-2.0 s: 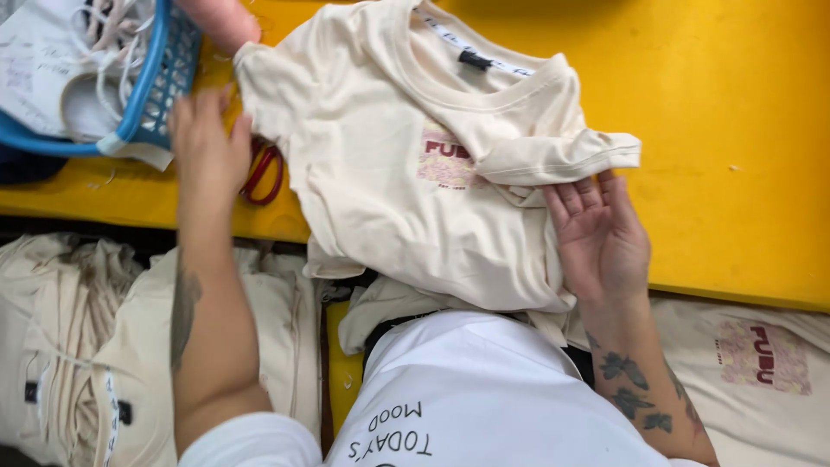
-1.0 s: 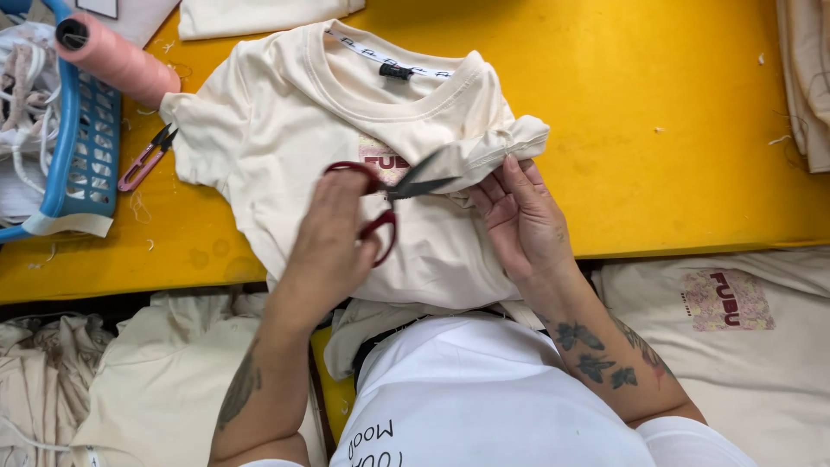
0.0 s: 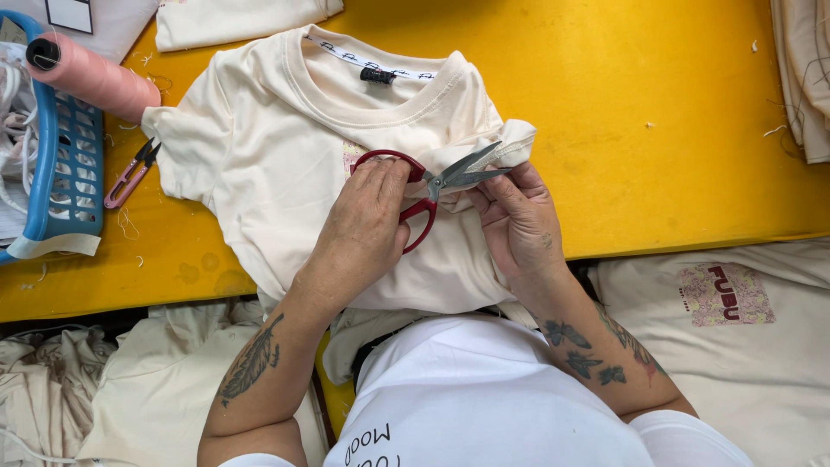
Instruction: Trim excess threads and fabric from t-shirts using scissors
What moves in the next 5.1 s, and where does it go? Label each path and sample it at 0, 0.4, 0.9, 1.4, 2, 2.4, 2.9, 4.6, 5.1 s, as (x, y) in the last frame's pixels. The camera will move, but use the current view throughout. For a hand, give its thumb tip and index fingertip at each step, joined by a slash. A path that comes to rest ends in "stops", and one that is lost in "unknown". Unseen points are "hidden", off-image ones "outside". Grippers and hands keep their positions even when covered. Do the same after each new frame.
cream FUBU t-shirt: (345, 161) (346, 163) (346, 162) (346, 162) (346, 161) (347, 161) (346, 158) (343, 182) (362, 172)
red-handled scissors: (433, 184) (431, 185) (428, 187) (428, 190) (431, 189) (432, 189) (411, 173) (438, 287) (426, 293)
left hand: (399, 219)/(417, 169) (392, 222)/(411, 174) (386, 213)/(404, 179) (386, 216)/(403, 184) (391, 225)/(406, 183) (392, 220)/(411, 178) (399, 213)/(408, 171) (422, 281)/(428, 272) (385, 285)/(402, 270)
right hand: (490, 173)/(498, 150) (480, 174)/(488, 154) (479, 172)/(487, 152) (514, 159)/(506, 146) (501, 164)/(502, 146) (492, 166)/(496, 152) (478, 168)/(486, 147) (481, 176)/(483, 168) unknown

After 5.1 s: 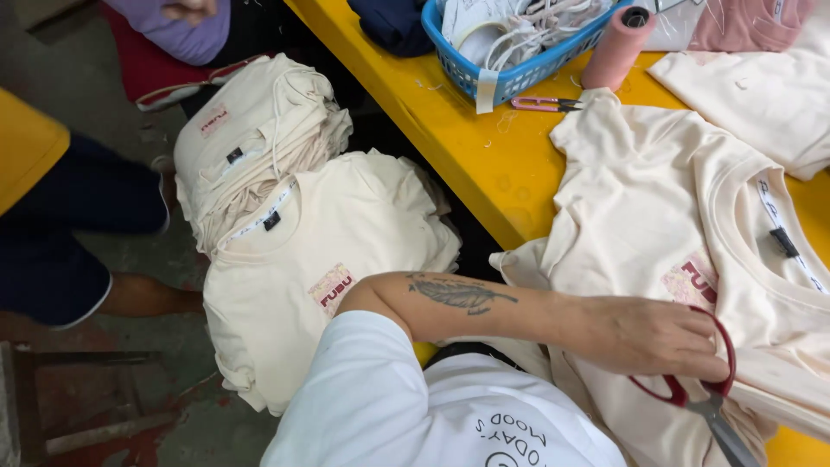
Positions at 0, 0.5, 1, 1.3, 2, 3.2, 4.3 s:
cream FUBU t-shirt: (685, 271) (687, 277) (690, 287) (684, 282) (683, 280) (713, 279) (712, 278)
red-handled scissors: (708, 406) (745, 411) (770, 435) (764, 401) (757, 384) (728, 391) (690, 346)
left hand: (704, 368)/(714, 373) (717, 389)/(749, 383) (744, 426)/(776, 403) (736, 404)/(766, 386) (726, 391)/(751, 372) (707, 383)/(729, 378) (642, 334)/(685, 331)

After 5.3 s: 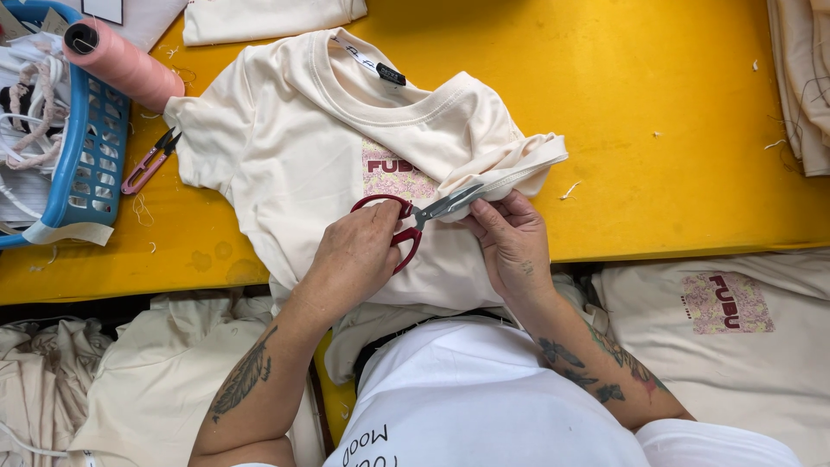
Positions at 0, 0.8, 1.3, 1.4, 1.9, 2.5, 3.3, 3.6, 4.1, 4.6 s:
cream FUBU t-shirt: (366, 169) (367, 167) (368, 165) (367, 166) (366, 167) (343, 188) (388, 193) (388, 193) (387, 194) (409, 213)
red-handled scissors: (419, 215) (422, 213) (430, 209) (430, 209) (387, 184) (362, 147) (166, 189) (154, 187) stops
left hand: (386, 243)/(396, 225) (388, 234)/(398, 221) (398, 232)/(410, 207) (397, 232)/(409, 209) (393, 218)/(398, 179) (411, 166)/(383, 148) (147, 182)/(128, 188) (206, 147)/(200, 153) (212, 143)/(180, 131) (303, 144)/(308, 128)
right hand: (472, 199)/(478, 187) (501, 185)/(505, 168) (481, 194)/(489, 178) (482, 194)/(488, 179) (506, 180)/(508, 163) (478, 319)/(495, 315) (503, 266)/(481, 237) (548, 262)/(490, 235) (465, 196)/(440, 195) (417, 186)/(393, 178)

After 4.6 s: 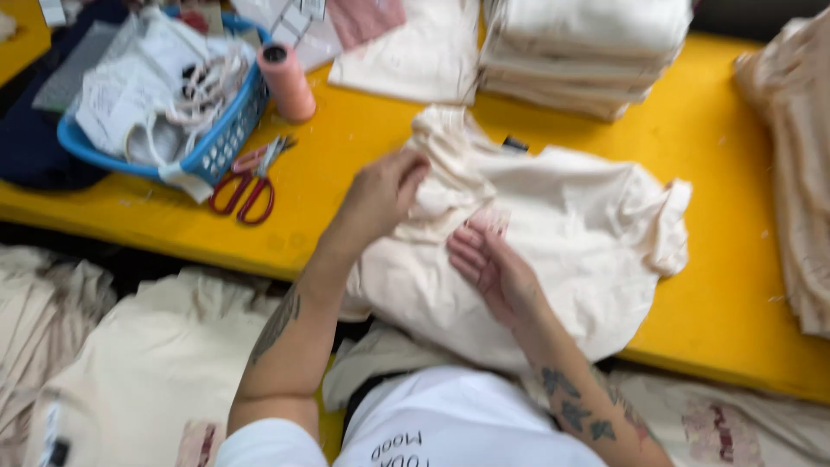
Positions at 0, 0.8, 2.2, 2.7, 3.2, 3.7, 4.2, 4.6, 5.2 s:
cream FUBU t-shirt: (512, 240) (528, 233) (538, 234) (524, 236) (509, 235) (450, 227) (410, 269) (397, 266) (397, 270)
red-handled scissors: (257, 176) (257, 176) (257, 176) (257, 176) (264, 174) (336, 170) (347, 170) (352, 176) (364, 173)
left hand: (424, 172)/(429, 163) (399, 159)/(403, 158) (482, 196)/(486, 186) (294, 168)/(283, 156) (259, 198)/(245, 184) (339, 186)/(324, 175) (345, 200)/(319, 168) (349, 200)/(330, 170) (363, 200)/(342, 166)
right hand: (488, 235)/(467, 224) (438, 211)/(446, 203) (492, 201)/(503, 180) (528, 175)/(517, 167) (475, 160)/(482, 153) (379, 174)/(394, 173) (344, 167)/(344, 166) (338, 175)/(333, 162) (331, 177)/(329, 167)

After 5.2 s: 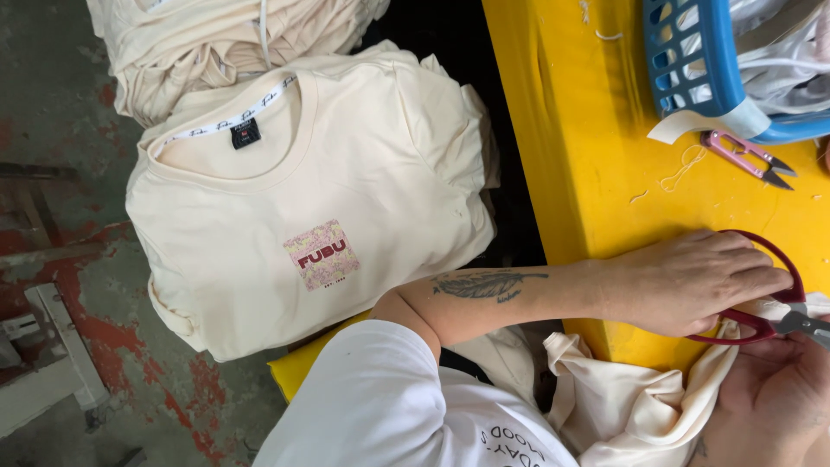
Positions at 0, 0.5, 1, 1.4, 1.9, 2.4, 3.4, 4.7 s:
cream FUBU t-shirt: (655, 409) (651, 410) (649, 407) (646, 412) outside outside outside outside
red-handled scissors: (791, 319) (792, 318) (791, 315) (793, 315) (829, 334) outside outside (791, 423)
left hand: (727, 313)/(789, 283) (742, 316)/(790, 286) (736, 309)/(791, 283) (735, 305)/(790, 281) (707, 299)/(788, 282) (710, 364)/(820, 378) (696, 367)/(790, 386) (677, 338)/(745, 344)
right hand: (799, 316)/(803, 290) (801, 317)/(795, 282) (802, 311)/(790, 277) (794, 316)/(796, 278) (816, 372)/outside outside outside (829, 451)/outside

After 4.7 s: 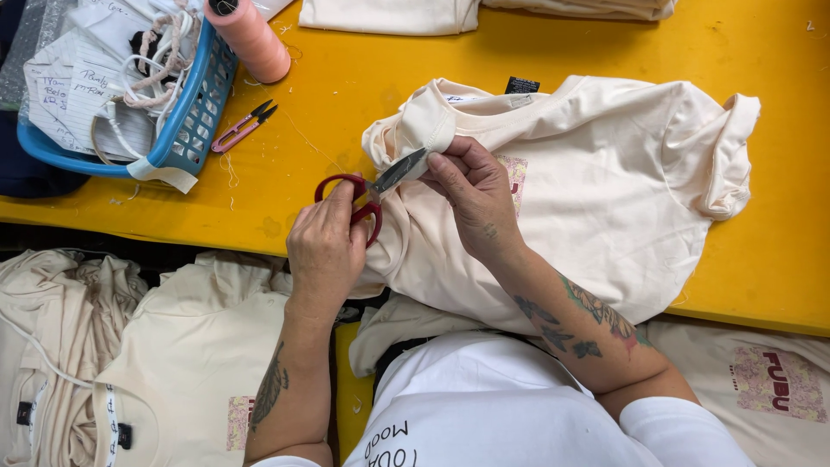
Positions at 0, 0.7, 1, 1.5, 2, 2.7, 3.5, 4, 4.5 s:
cream FUBU t-shirt: (558, 197) (560, 198) (559, 200) (561, 209) (572, 212) stops
red-handled scissors: (373, 191) (374, 175) (389, 171) (465, 136) (485, 175) (482, 181) (464, 201) stops
left hand: (353, 219)/(353, 182) (343, 199)/(351, 153) (353, 192)/(367, 147) (481, 153)/(475, 128) (479, 200)/(479, 174) (473, 207)/(476, 178) (435, 230)/(447, 190) stops
right hand: (436, 158)/(431, 142) (507, 125)/(496, 116) (509, 129)/(500, 115) (607, 105)/(626, 70) (544, 181)/(549, 160) (540, 188)/(540, 172) (527, 196)/(527, 183) (525, 197)/(525, 184) (519, 199)/(520, 188)

